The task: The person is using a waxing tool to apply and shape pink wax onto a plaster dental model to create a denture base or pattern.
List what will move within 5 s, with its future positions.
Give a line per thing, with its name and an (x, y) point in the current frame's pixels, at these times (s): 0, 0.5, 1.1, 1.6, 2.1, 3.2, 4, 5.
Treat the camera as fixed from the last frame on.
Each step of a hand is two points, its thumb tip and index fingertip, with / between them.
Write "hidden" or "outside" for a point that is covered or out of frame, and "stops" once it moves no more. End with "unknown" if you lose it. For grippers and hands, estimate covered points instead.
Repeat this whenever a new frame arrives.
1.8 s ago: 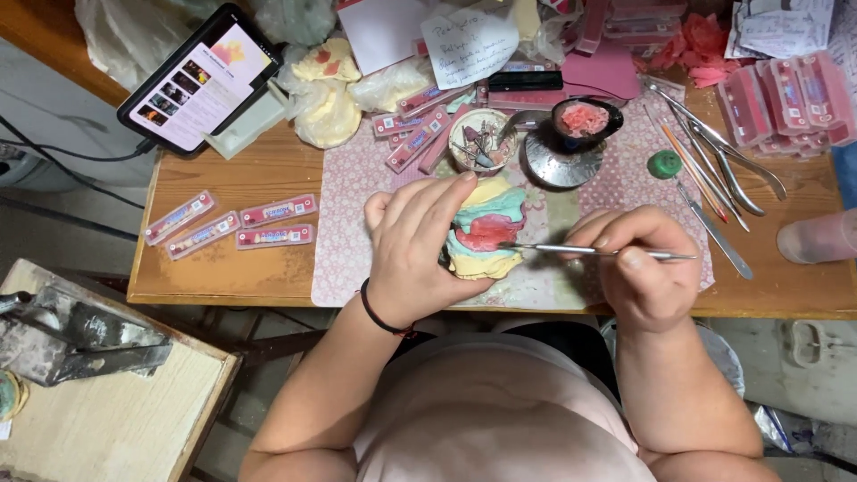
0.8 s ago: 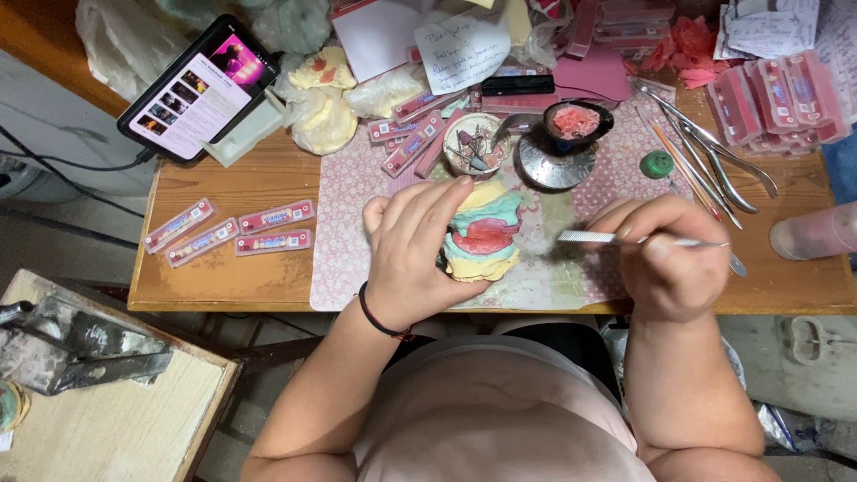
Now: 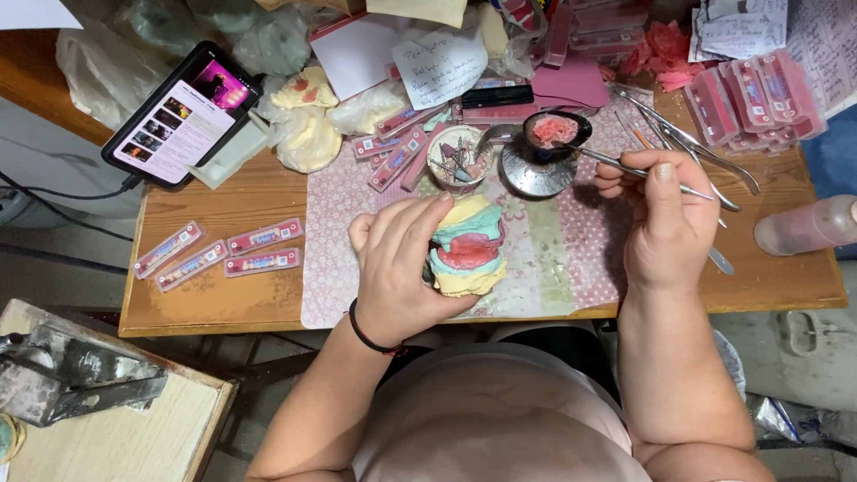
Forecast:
plaster dental model with pink wax: (467, 246) (469, 247) (468, 247) (468, 246) (462, 244) (430, 233) (438, 238) (441, 238)
metal waxing tool: (637, 173) (648, 176) (651, 176) (652, 179) (663, 179) (606, 192) hidden hidden
left hand: (480, 286)/(446, 204) (480, 286)/(448, 204) (481, 287)/(448, 204) (478, 287)/(447, 203) (484, 282)/(437, 202) (466, 271)/(386, 187) (469, 279)/(401, 195) (471, 280)/(407, 195)
right hand: (662, 162)/(632, 162) (661, 171)/(644, 165) (661, 175)/(648, 166) (668, 180)/(656, 173) (687, 182)/(674, 173) (611, 201)/(608, 185) (574, 177)/(579, 179) (567, 181)/(575, 184)

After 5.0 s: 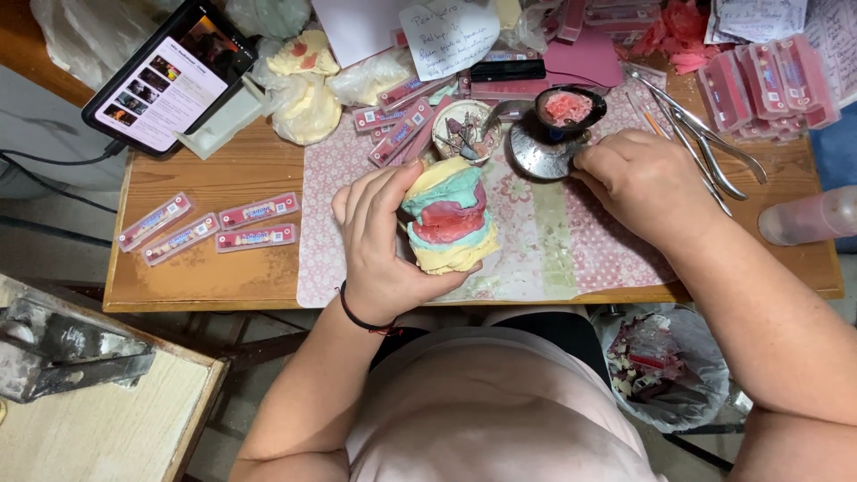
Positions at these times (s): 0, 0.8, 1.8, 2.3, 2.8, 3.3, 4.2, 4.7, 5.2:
plaster dental model with pink wax: (449, 217) (449, 217) (451, 218) (450, 220) (448, 216) (448, 217) (444, 215) (348, 188) (311, 183)
left hand: (478, 261)/(415, 170) (477, 260)/(417, 171) (473, 261)/(418, 172) (477, 261)/(418, 172) (482, 258)/(415, 171) (479, 260)/(414, 172) (479, 257)/(408, 169) (393, 238)/(290, 157) (347, 225)/(250, 158)
right hand: (577, 163)/(585, 166) (567, 170)/(579, 158) (560, 177)/(572, 170) (576, 185)/(593, 182) (614, 95)/(611, 88) (598, 99)/(625, 80) (598, 90)/(622, 86) (619, 90)/(646, 80) (374, 317)/(372, 243)

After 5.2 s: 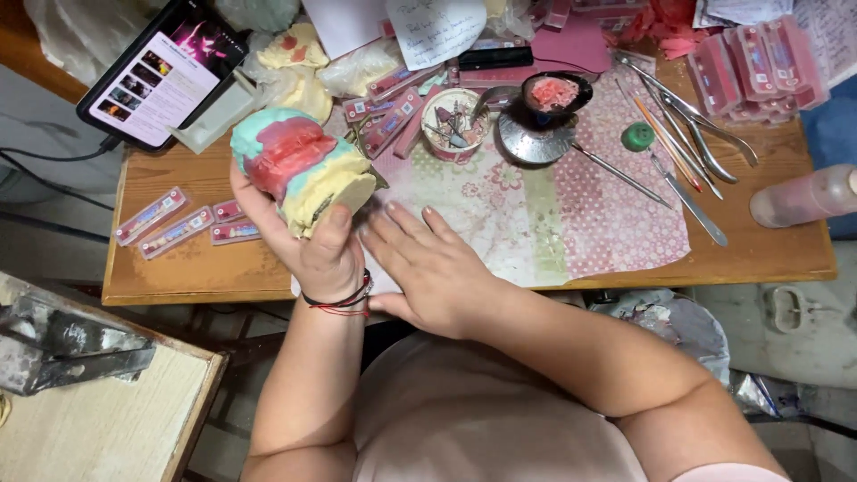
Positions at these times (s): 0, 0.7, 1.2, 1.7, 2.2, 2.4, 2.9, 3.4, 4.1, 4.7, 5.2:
plaster dental model with pink wax: (303, 170) (348, 178) (380, 187) (375, 182) (380, 184) (380, 184) (389, 184) (409, 191) (363, 177) (357, 175) (318, 162)
left hand: (338, 210)/(243, 147) (387, 224)/(290, 141) (417, 238)/(324, 147) (413, 230)/(323, 142) (416, 232)/(327, 144) (416, 234)/(326, 145) (425, 236)/(334, 145) (441, 243)/(365, 143) (389, 230)/(312, 136) (382, 228)/(303, 138) (349, 205)/(261, 136)
right hand: (370, 305)/(367, 232) (593, 271)/(657, 217) (719, 290)/(723, 257) (529, 242)/(583, 178) (627, 264)/(708, 219) (684, 287)/(776, 254) (795, 284)/(806, 299) (636, 212)/(638, 202) (456, 256)/(490, 182) (682, 277)/(768, 249) (653, 247)/(686, 269)

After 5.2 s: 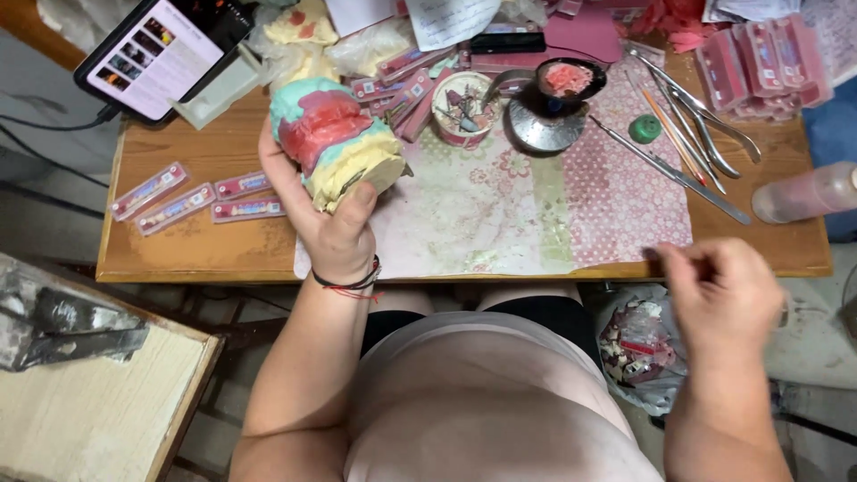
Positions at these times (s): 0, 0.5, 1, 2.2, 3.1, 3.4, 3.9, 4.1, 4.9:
plaster dental model with pink wax: (336, 141) (343, 144) (425, 174) (427, 206) (502, 198) (496, 197) (491, 196) stops
metal waxing tool: (633, 149) (633, 149) (640, 150) (600, 161) (647, 124) (651, 122) (650, 123) (649, 124) (659, 116)
left hand: (368, 185)/(278, 111) (373, 191)/(288, 115) (455, 221)/(381, 122) (455, 250)/(398, 158) (515, 259)/(486, 140) (513, 252)/(477, 142) (512, 251)/(471, 145) (510, 248)/(468, 143) (512, 246)/(465, 142)
right hand: (659, 242)/(692, 264) (513, 184)/(513, 176) (671, 178)/(676, 167) (607, 150)/(591, 150) (647, 111)/(626, 106) (660, 102)/(626, 106) (657, 106)/(630, 109) (657, 105)/(630, 108) (680, 100)/(652, 105)

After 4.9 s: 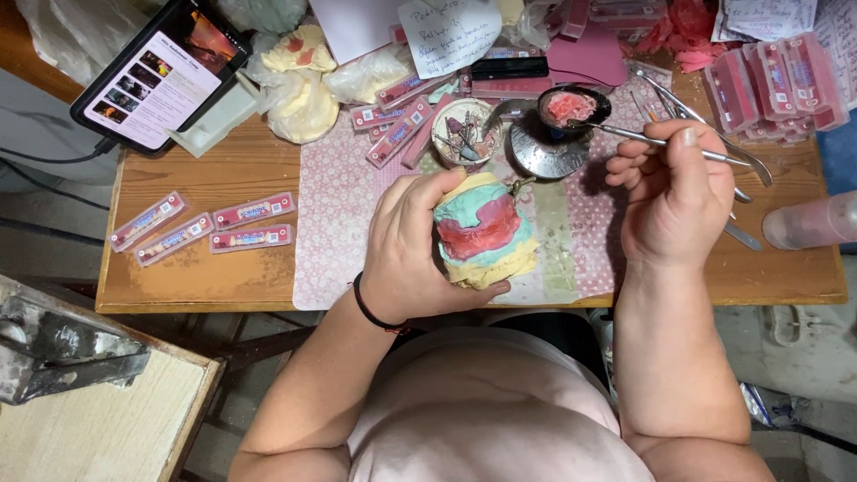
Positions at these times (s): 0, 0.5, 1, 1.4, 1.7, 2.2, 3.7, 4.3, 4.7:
metal waxing tool: (660, 143) (669, 144) (617, 240) (631, 243) (620, 237) (685, 133) (623, 217) (665, 136) (663, 138)
left hand: (508, 281)/(458, 177) (509, 282)/(462, 180) (510, 280)/(467, 183) (510, 278)/(469, 185) (508, 276)/(472, 186) (503, 280)/(467, 185) (492, 287)/(471, 189) (500, 282)/(448, 191) (505, 286)/(454, 193)
right hand: (682, 131)/(653, 134) (696, 133)/(665, 135) (637, 231)/(610, 232) (648, 240)/(628, 236) (637, 236)/(618, 234) (705, 116)/(671, 120) (641, 207)/(624, 208) (690, 124)/(657, 125) (685, 125)/(654, 128)

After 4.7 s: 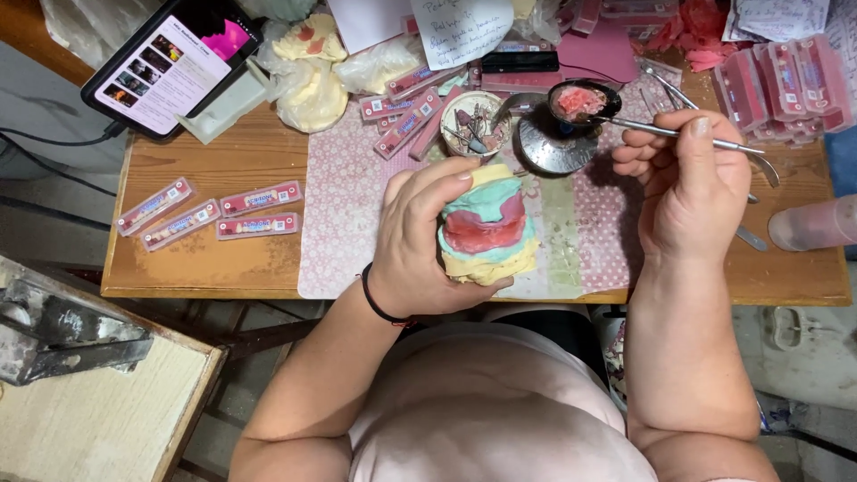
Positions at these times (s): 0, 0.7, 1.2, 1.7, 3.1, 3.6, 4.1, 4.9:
metal waxing tool: (674, 134) (622, 233) (612, 244) (682, 135) (631, 219) (699, 140) (674, 133) (630, 215)
left hand: (513, 277)/(464, 183) (522, 270)/(487, 179) (523, 271)/(488, 180) (520, 271)/(465, 178) (511, 276)/(490, 193) (514, 268)/(491, 199) (519, 261)/(482, 206) (502, 277)/(490, 206)
right hand: (697, 120)/(664, 124) (633, 228)/(614, 227) (627, 243)/(606, 236) (712, 122)/(673, 121) (648, 217)/(630, 208) (730, 123)/(683, 124) (713, 118)/(666, 120) (642, 213)/(623, 209)

